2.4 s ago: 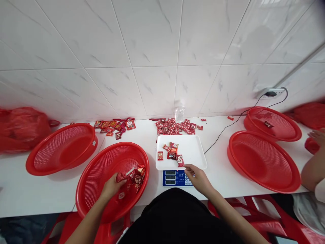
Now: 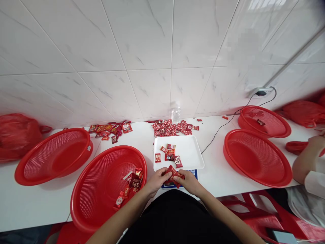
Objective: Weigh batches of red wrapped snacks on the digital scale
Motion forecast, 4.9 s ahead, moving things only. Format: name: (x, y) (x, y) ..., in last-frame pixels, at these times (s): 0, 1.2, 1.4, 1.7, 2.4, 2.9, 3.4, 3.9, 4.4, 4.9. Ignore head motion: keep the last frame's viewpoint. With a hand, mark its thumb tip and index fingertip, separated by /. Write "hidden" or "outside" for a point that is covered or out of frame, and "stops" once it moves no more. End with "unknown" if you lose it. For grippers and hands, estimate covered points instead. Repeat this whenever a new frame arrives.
left hand: (173, 172)/(175, 173) (173, 173)/(176, 172) (173, 172)/(174, 171) (173, 172)/(174, 171) (173, 174)/(174, 173) (173, 174)/(176, 173) (173, 174)/(173, 174) (166, 167)/(167, 167) stops
right hand: (173, 177)/(178, 181) (174, 176)/(175, 181) (172, 177)/(174, 181) (173, 177)/(174, 181) (172, 178)/(174, 183) (173, 177)/(176, 182) (172, 178)/(174, 184) (180, 169)/(178, 162) (178, 168)/(175, 162) (177, 165)/(175, 162)

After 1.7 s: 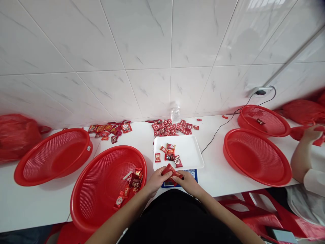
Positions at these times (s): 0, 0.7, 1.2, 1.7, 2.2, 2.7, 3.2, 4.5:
left hand: (173, 172)/(174, 171) (173, 173)/(174, 173) (173, 174)/(175, 173) (173, 173)/(173, 174) (166, 167)/(167, 167) stops
right hand: (172, 177)/(174, 180) (172, 178)/(174, 182) (173, 177)/(175, 182) (172, 178)/(174, 183) (180, 168)/(177, 162) (178, 168)/(175, 161) (177, 165)/(175, 162) (178, 165)/(175, 164)

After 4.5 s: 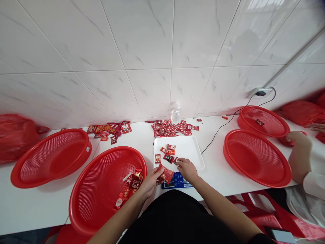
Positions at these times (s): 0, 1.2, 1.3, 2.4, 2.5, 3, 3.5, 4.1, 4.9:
large red snack packet: (167, 174) (172, 170) (171, 170) (162, 170) (162, 170) (153, 167) (146, 166) (150, 168) (154, 167)
red snack packet with white emblem: (176, 161) (179, 165) (178, 166) (171, 172) (171, 172) (163, 170) (156, 168) (160, 172) hidden
left hand: (165, 169)/(165, 169) (166, 164)/(168, 165) (167, 165)/(170, 166) (170, 171)/(171, 171) (170, 171)/(170, 171) (162, 167)/(161, 166) (154, 165)/(153, 165) (158, 168)/(158, 167) (158, 161)/(158, 167)
right hand: (179, 166)/(176, 165) (176, 169)/(175, 166) (176, 169)/(174, 166) (170, 174)/(169, 172) (170, 175)/(170, 172) (171, 165)/(169, 158) (160, 168)/(157, 159) (165, 165)/(162, 155) (181, 170)/(178, 164)

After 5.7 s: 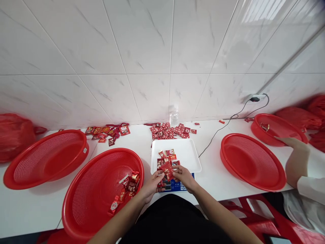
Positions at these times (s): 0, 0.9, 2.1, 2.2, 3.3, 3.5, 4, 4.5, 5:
large red snack packet: (167, 170) (164, 170) (148, 173) (149, 173) (147, 175) (146, 175) (144, 177) (150, 174) (158, 177)
dark red snack packet: (160, 163) (160, 163) (160, 163) (160, 163) (160, 163) (160, 163) (207, 157) (226, 154) (255, 167)
red snack packet with gold print: (173, 157) (173, 157) (176, 149) (178, 148) (236, 165) stops
left hand: (165, 173)/(166, 172) (165, 169)/(167, 165) (153, 172)/(155, 172) (154, 172)/(155, 171) (153, 174)/(154, 174) (152, 175)/(153, 174) (150, 176)/(151, 176) (156, 173)/(157, 174) (165, 177)/(165, 178)
right hand: (171, 174)/(171, 169) (170, 174)/(170, 171) (172, 147)/(173, 150) (178, 145)/(177, 149) (203, 147)/(205, 143) (160, 165)/(162, 153) (167, 160)/(166, 159) (227, 145)/(227, 151) (199, 157)/(196, 154)

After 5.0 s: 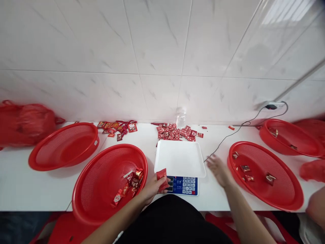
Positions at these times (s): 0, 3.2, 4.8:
large red snack packet: (161, 176) hidden (180, 158)
left hand: (168, 177)/(168, 178) (137, 165)/(138, 160) (142, 160)/(138, 158)

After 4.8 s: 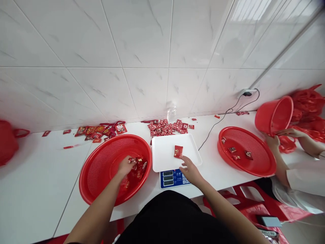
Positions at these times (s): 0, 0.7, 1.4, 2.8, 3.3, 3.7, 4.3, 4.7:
bunch of red snack packets: (135, 161) (166, 152) (170, 156) (170, 156) (170, 156) (170, 156) (168, 153) (163, 154)
red and gold snack packets: hidden hidden hidden (136, 160) (154, 158) (165, 161) (163, 162) (161, 164)
left hand: (139, 161)/(134, 160) (168, 152)/(165, 150) (164, 165)/(162, 160) (137, 164)/(137, 162) (157, 158)/(157, 154) (160, 162)/(164, 154) (148, 175)/(149, 163) (145, 176)/(145, 164)
right hand: (181, 168)/(179, 157) (181, 166)/(178, 157) (180, 163)/(179, 155) (179, 166)/(180, 161) (175, 168)/(174, 166) (180, 165)/(179, 158) (169, 157)/(171, 147) (159, 165)/(160, 152)

